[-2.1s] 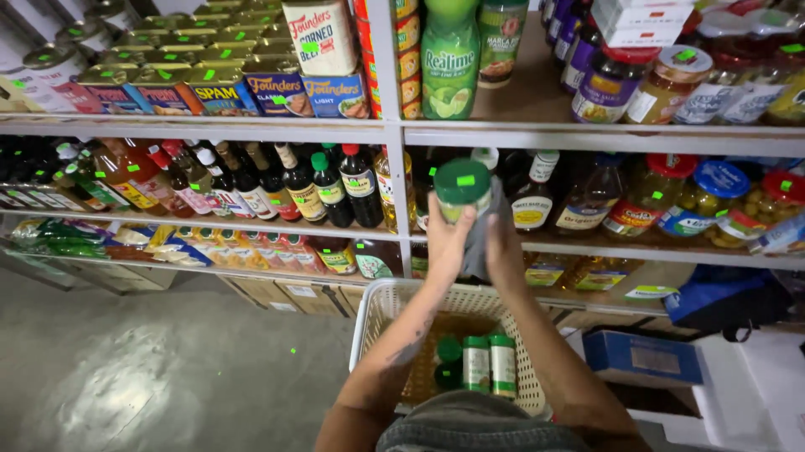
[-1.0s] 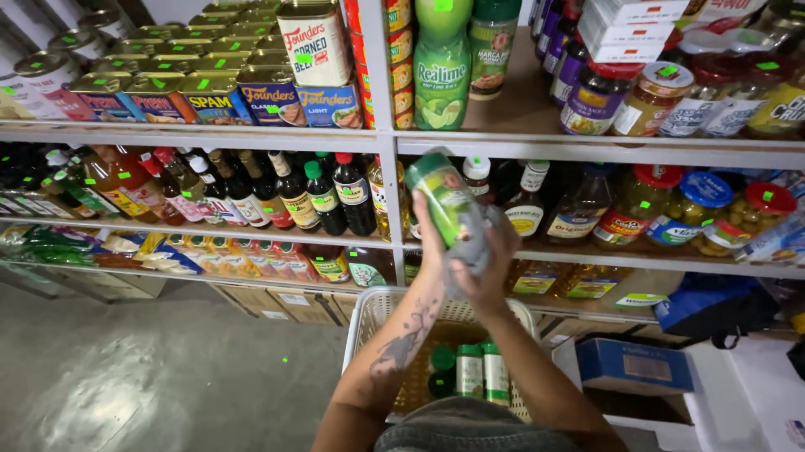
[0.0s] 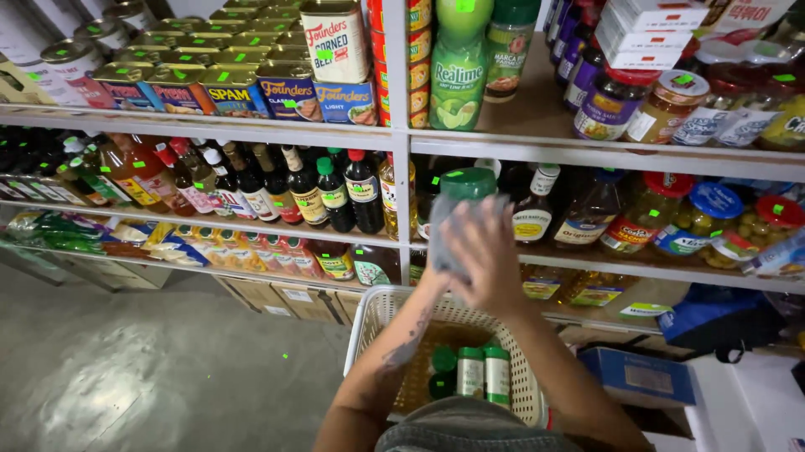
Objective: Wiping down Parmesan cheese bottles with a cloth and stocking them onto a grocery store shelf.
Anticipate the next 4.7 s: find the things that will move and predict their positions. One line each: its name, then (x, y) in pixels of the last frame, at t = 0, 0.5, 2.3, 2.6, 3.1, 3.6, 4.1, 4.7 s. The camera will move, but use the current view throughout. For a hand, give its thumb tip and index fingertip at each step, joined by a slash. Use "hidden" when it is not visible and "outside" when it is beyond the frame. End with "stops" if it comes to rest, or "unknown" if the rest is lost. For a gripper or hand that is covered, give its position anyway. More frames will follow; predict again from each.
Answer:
green-label Parmesan bottle with dark green lid: (468, 213) (460, 218) (476, 234) (496, 206) (556, 16) (515, 32) (515, 28) (525, 25)
gray cloth: (455, 232) (461, 249) (497, 217) (516, 245) (565, 64) (537, 69) (540, 86) (547, 86)
left hand: (455, 183)/(506, 190) (451, 186)/(454, 197) (452, 207)/(468, 209) (470, 198)/(476, 171) (535, 76)/(516, 35) (494, 90)/(489, 69) (503, 89)/(492, 53) (519, 95)/(507, 50)
right hand: (440, 266)/(442, 221) (447, 261)/(465, 215) (490, 212)/(490, 181) (478, 255)/(525, 200) (521, 76)/(569, 27) (520, 91)/(538, 69) (529, 71)/(545, 49) (522, 77)/(539, 53)

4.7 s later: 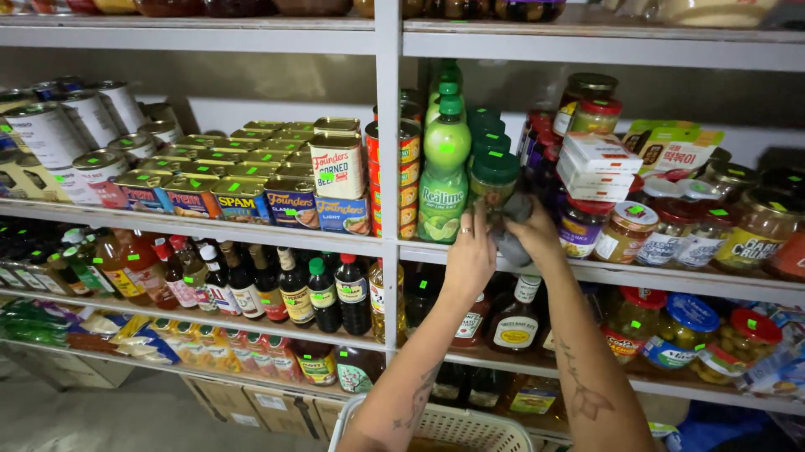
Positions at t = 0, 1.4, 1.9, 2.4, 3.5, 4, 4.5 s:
green-label Parmesan bottle with dark green lid: (492, 187) (488, 183) hidden hidden (493, 222) stops
green-label Parmesan bottle with dark green lid: outside outside outside outside (462, 404) (447, 395) (424, 375)
gray cloth: (514, 230) (503, 218) (523, 321) hidden (462, 418) (499, 408) (461, 390)
left hand: (489, 238)/(478, 202) (490, 243)/(490, 244) (476, 347)/(482, 319) outside (457, 395)/(456, 373) (455, 388)/(445, 349) (428, 376)/(410, 339)
right hand: (492, 221)/(506, 203) (497, 215)/(510, 204) (512, 325)/(541, 316) outside (453, 431)/(473, 390) (499, 413)/(509, 392) (464, 391)/(463, 375)

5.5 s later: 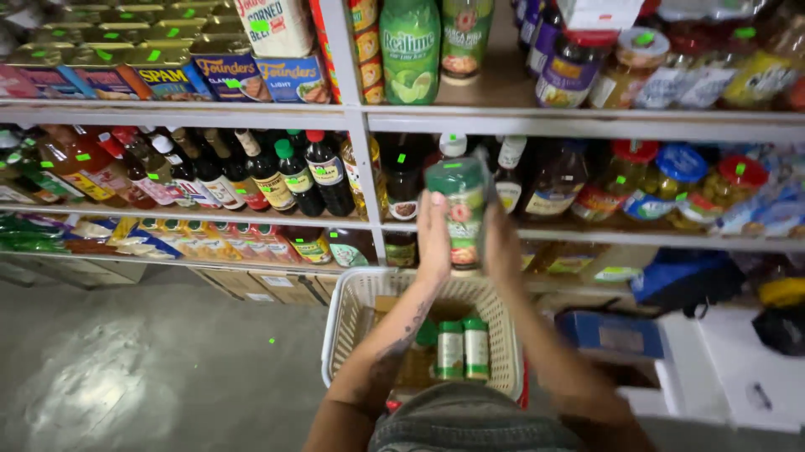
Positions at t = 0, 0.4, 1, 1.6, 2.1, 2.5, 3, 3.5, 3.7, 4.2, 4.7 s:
green-label Parmesan bottle with dark green lid: (458, 213) (472, 215) (467, 229) (447, 204) (439, 209) (463, 215) (445, 210) (437, 207) (450, 221) (438, 197) (447, 205)
gray cloth: (487, 201) (498, 250) (491, 193) (476, 236) (445, 236) (484, 268) (470, 216) (437, 227) (465, 204) (481, 223) (437, 213)
left hand: (446, 191)/(438, 187) (445, 190)/(454, 177) (452, 199)/(441, 182) (443, 187)/(426, 172) (436, 187)/(432, 185) (447, 192)/(447, 181) (432, 181)/(448, 184) (408, 191)/(446, 191) (429, 188)/(444, 192) (392, 182)/(431, 172) (412, 183)/(439, 185)
right hand: (480, 204)/(486, 186) (496, 202)/(470, 201) (493, 200)/(483, 191) (470, 211)/(475, 197) (435, 251)/(452, 212) (479, 212)/(470, 206) (469, 219)/(478, 189) (432, 233)/(438, 197) (460, 201)/(460, 173) (495, 199)/(474, 205) (429, 238)/(426, 198)

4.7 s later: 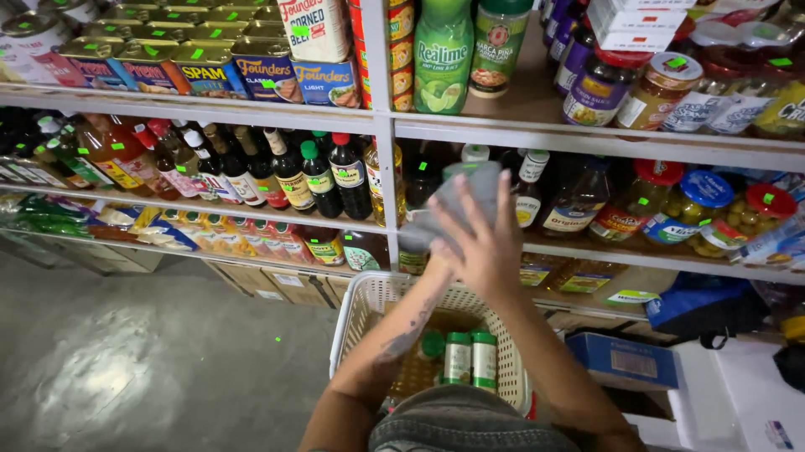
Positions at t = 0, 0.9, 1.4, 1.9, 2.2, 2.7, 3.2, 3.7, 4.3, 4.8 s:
green-label Parmesan bottle with dark green lid: (463, 201) (460, 216) (455, 213) (436, 188) (458, 206) (456, 202) (458, 185) (476, 188) (543, 12) (509, 13)
gray cloth: (450, 211) (494, 188) (491, 220) (493, 226) (497, 200) (473, 210) (477, 209) (477, 257) (542, 126) (529, 105)
left hand: (428, 179)/(453, 184) (466, 206)/(458, 188) (443, 175)/(448, 187) (395, 189)/(424, 177) (436, 179)/(455, 184) (443, 182)/(454, 186) (444, 164)/(466, 169) (460, 176)/(453, 149) (546, 65)/outside (517, 55)/outside
right hand: (441, 235)/(441, 195) (497, 187)/(518, 192) (480, 224)/(482, 197) (478, 212)/(471, 209) (472, 209)/(486, 200) (468, 228)/(471, 212) (442, 223)/(439, 199) (500, 204)/(485, 199) (500, 74)/(559, 13) (488, 67)/(525, 20)

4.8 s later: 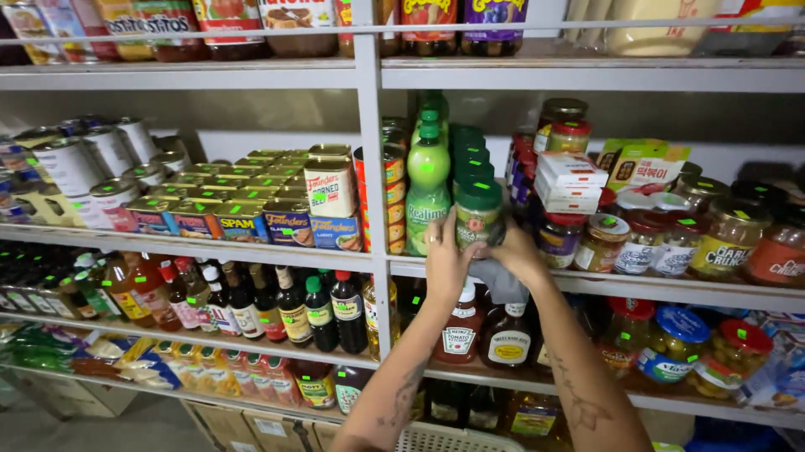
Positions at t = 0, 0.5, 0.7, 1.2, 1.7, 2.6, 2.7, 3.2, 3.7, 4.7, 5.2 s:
green-label Parmesan bottle with dark green lid: (478, 215) (471, 209) (473, 210) (478, 210) (482, 206) (483, 208) (484, 210) hidden hidden (467, 262) (467, 262)
white-label Parmesan bottle with bright green lid: outside outside outside outside outside outside outside outside outside (458, 420) (454, 420)
gray cloth: (502, 276) (504, 271) (510, 275) (510, 279) (510, 276) (508, 279) (507, 280) (521, 351) outside (496, 383) (455, 365)
left hand: (486, 244)/(456, 206) (482, 243)/(451, 211) (483, 245)/(453, 213) (485, 245)/(457, 215) (485, 249)/(458, 213) (486, 248)/(460, 213) (488, 250)/(461, 215) (512, 387)/(492, 340) outside outside/(447, 411) (444, 389)/(446, 377)
right hand: (467, 248)/(492, 216) (491, 240)/(501, 234) (494, 244)/(498, 232) (483, 243)/(495, 238) (487, 246)/(495, 233) (483, 248)/(490, 228) (487, 249)/(501, 233) (519, 340)/(525, 323) outside (489, 373)/(494, 366) (468, 369)/(483, 333)

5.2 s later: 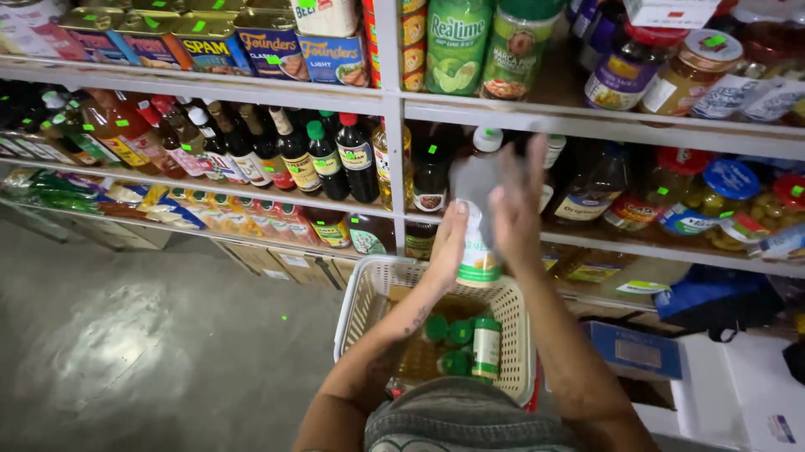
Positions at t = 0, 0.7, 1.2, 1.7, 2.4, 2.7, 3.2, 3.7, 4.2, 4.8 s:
white-label Parmesan bottle with bright green lid: (477, 239) (493, 220) (477, 226) (472, 218) (465, 214) (474, 214) (464, 202) (464, 213) (475, 237) (482, 238)
gray cloth: (481, 188) (518, 230) (509, 188) (505, 253) (492, 202) (505, 222) (514, 224) (491, 246) (501, 194) (520, 188)
left hand: (465, 212)/(466, 203) (474, 196)/(470, 179) (451, 177)/(468, 174) (434, 171)/(457, 167) (460, 196)/(458, 187) (448, 185)/(458, 176) (419, 185)/(460, 181) (435, 179)/(456, 178) (453, 195)/(478, 197) (499, 237)/(485, 217)
right hand: (494, 193)/(516, 154) (526, 198)/(508, 193) (503, 186)/(518, 162) (511, 199)/(488, 203) (495, 204)/(485, 198) (513, 187)/(486, 185) (506, 221)/(516, 199) (497, 195)/(498, 194) (493, 181)/(514, 149) (522, 187)/(535, 174)

